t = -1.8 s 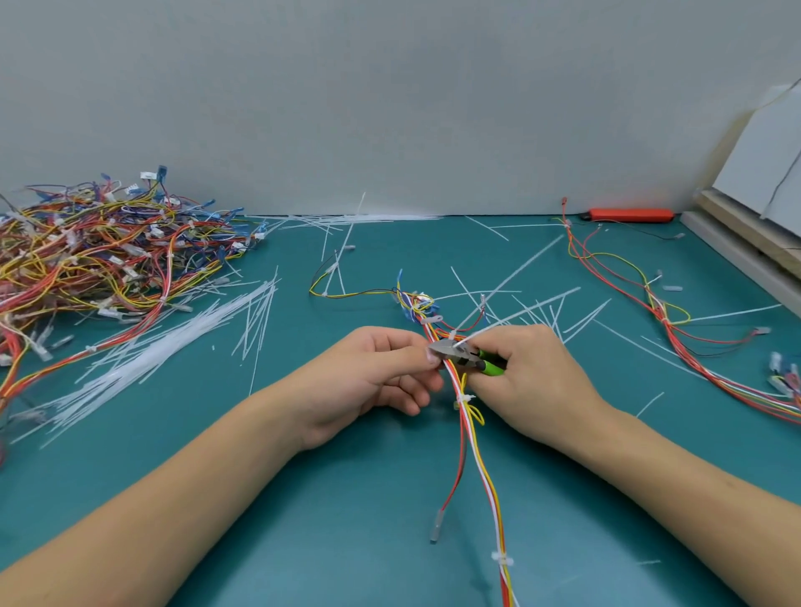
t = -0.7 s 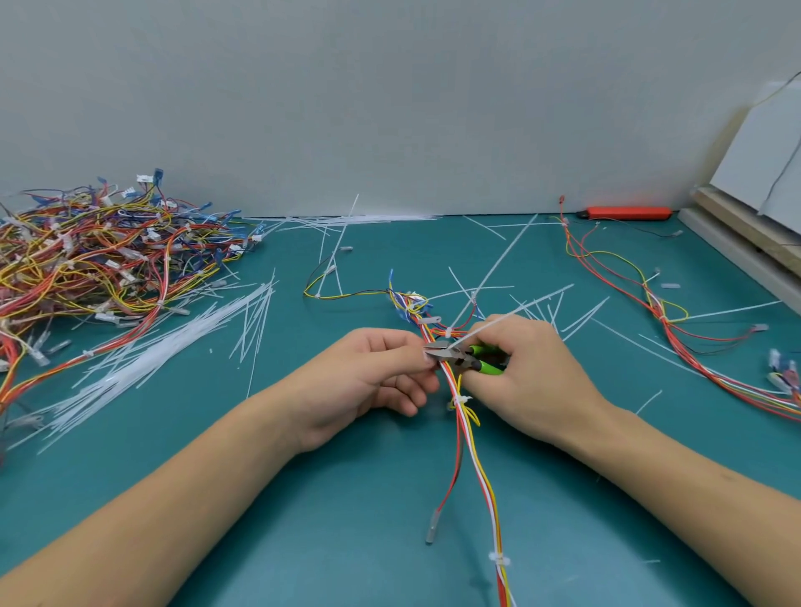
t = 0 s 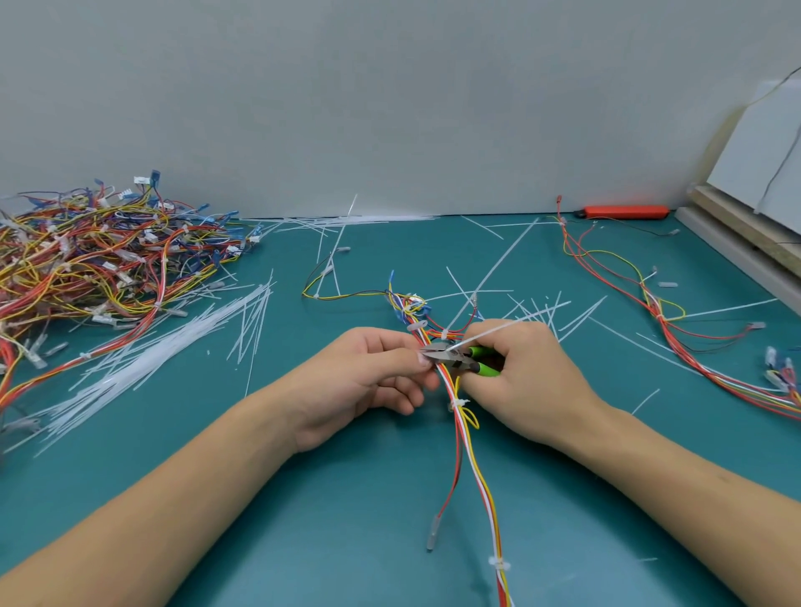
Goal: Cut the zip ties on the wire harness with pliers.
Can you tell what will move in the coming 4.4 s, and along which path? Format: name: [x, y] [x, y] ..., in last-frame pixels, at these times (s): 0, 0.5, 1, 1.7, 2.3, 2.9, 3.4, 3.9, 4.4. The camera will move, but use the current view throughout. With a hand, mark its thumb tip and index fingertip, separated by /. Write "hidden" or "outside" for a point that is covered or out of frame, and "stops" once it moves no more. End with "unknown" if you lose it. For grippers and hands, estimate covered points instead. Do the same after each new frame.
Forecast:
right hand: [469, 371]/[468, 375] [466, 366]/[460, 370] [457, 368]/[440, 355] [459, 367]/[452, 370] [464, 370]/[458, 372] [458, 369]/[436, 333] [453, 372]/[446, 342] [481, 381]/[446, 350] [464, 373]/[461, 362]

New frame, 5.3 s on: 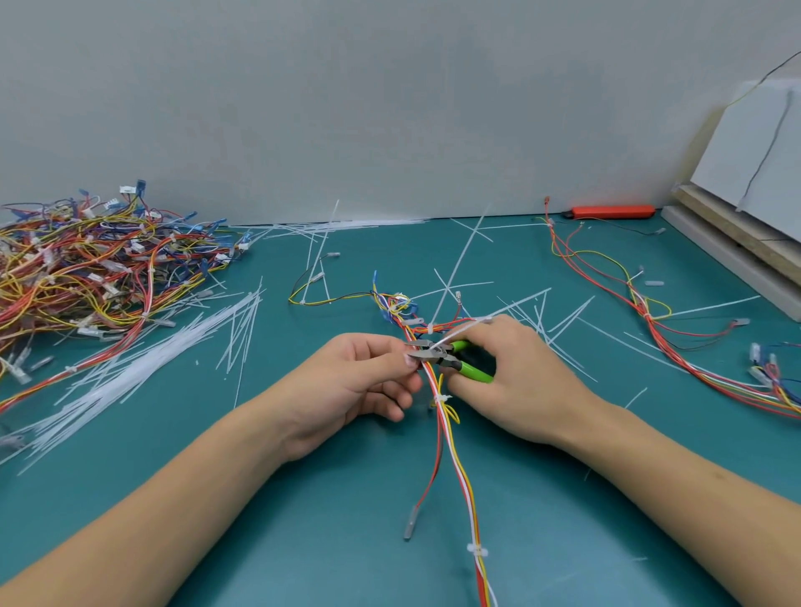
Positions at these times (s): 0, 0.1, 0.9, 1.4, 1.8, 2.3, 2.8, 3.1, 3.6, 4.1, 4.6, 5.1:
right hand: [446, 372]/[433, 351] [444, 371]/[433, 352] [455, 373]/[454, 375] [452, 369]/[426, 356] [450, 368]/[441, 368] [454, 375]/[484, 379] [442, 371]/[431, 355] [443, 372]/[451, 373] [447, 363]/[431, 340] [447, 370]/[433, 354] [446, 366]/[454, 370] [448, 366]/[462, 372]

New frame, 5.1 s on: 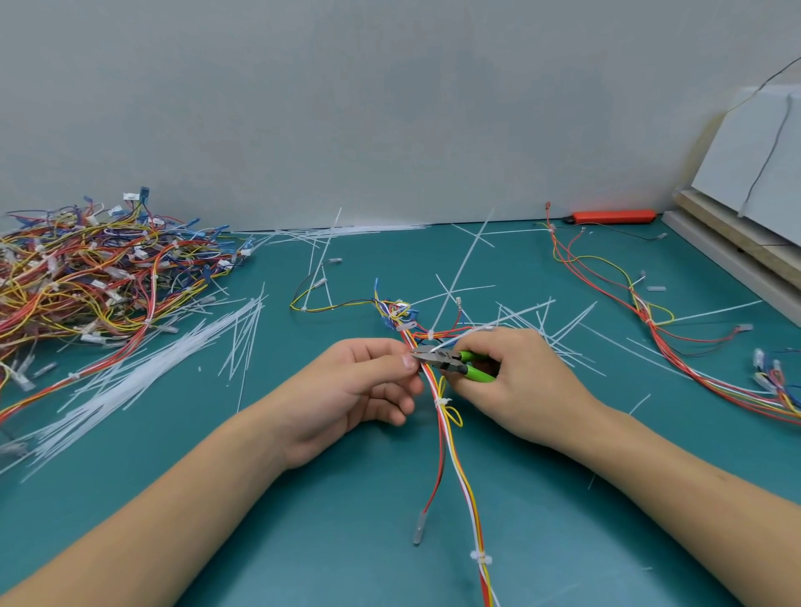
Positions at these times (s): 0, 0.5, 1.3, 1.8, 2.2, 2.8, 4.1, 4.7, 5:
green-handled cutting pliers: [459, 364] [461, 364] [511, 323] [499, 327] [476, 352] [508, 325] [474, 352] [473, 352] [463, 359]
multicolored wire harness with zip ties: [439, 399] [440, 400] [418, 401] [407, 406] [402, 410] [418, 410] [410, 415] [411, 419] [415, 426]
left hand: [419, 365]/[421, 375] [421, 367]/[423, 376] [414, 340]/[417, 369] [407, 354]/[419, 362] [409, 352]/[417, 361] [389, 352]/[432, 364] [399, 340]/[406, 343] [405, 347]/[407, 349] [413, 359]/[406, 355]
right hand: [451, 372]/[465, 378] [459, 373]/[481, 382] [481, 311]/[506, 349] [470, 324]/[498, 355] [458, 360]/[462, 369] [476, 323]/[462, 310] [460, 363]/[457, 353] [462, 362]/[459, 358] [454, 373]/[445, 362]

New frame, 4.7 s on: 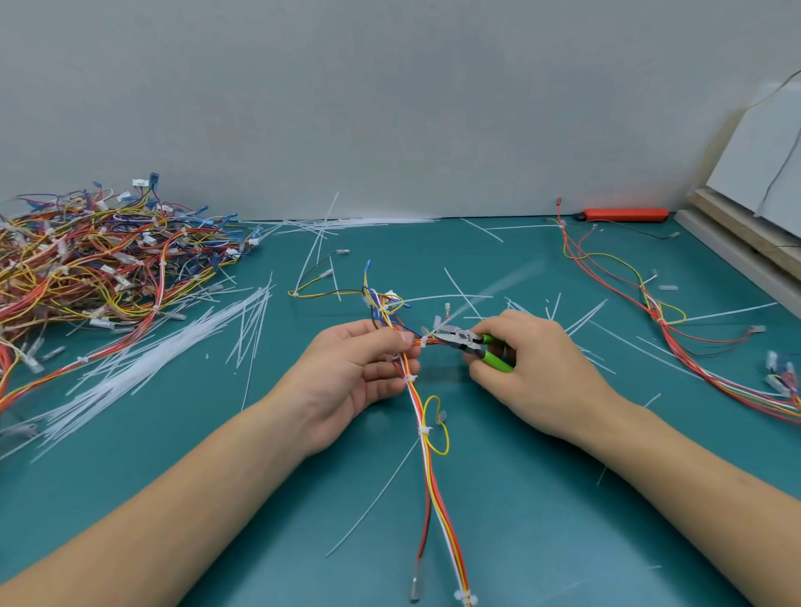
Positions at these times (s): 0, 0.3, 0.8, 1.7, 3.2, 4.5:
multicolored wire harness with zip ties: [419, 412] [423, 419] [431, 421] stops
left hand: [414, 339]/[416, 341] [421, 352]/[414, 347] [422, 346]/[431, 344] [421, 343]/[429, 347] stops
right hand: [470, 356]/[467, 352] [462, 367]/[454, 355] [461, 363]/[462, 363] [456, 364]/[453, 357] [459, 362]/[467, 368] [457, 366]/[473, 379]

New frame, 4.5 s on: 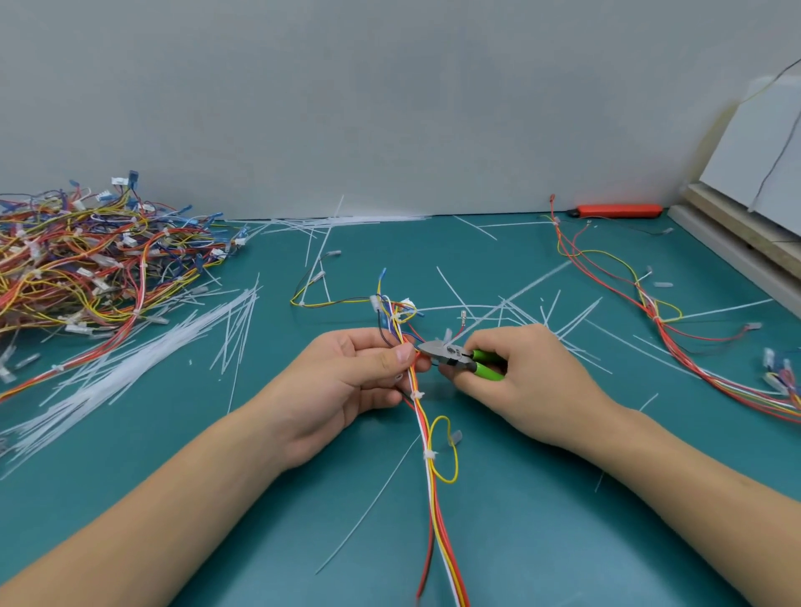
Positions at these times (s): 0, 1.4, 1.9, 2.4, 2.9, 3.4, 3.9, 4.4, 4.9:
green-handled cutting pliers: [468, 359] [473, 325] [450, 344] [448, 348] stops
multicolored wire harness with zip ties: [424, 428] [419, 396] [427, 401] [427, 402] [422, 402] [424, 404] stops
left hand: [415, 351]/[421, 355] [394, 328]/[398, 325] [409, 338]/[391, 325] [409, 340]/[393, 326] stops
right hand: [450, 368]/[467, 381] [475, 370]/[485, 335] [444, 380]/[465, 363] [436, 382]/[466, 373] [431, 386]/[459, 374] [434, 389]/[461, 372] [435, 384]/[461, 382] [435, 387]/[458, 368] [433, 385]/[458, 374]

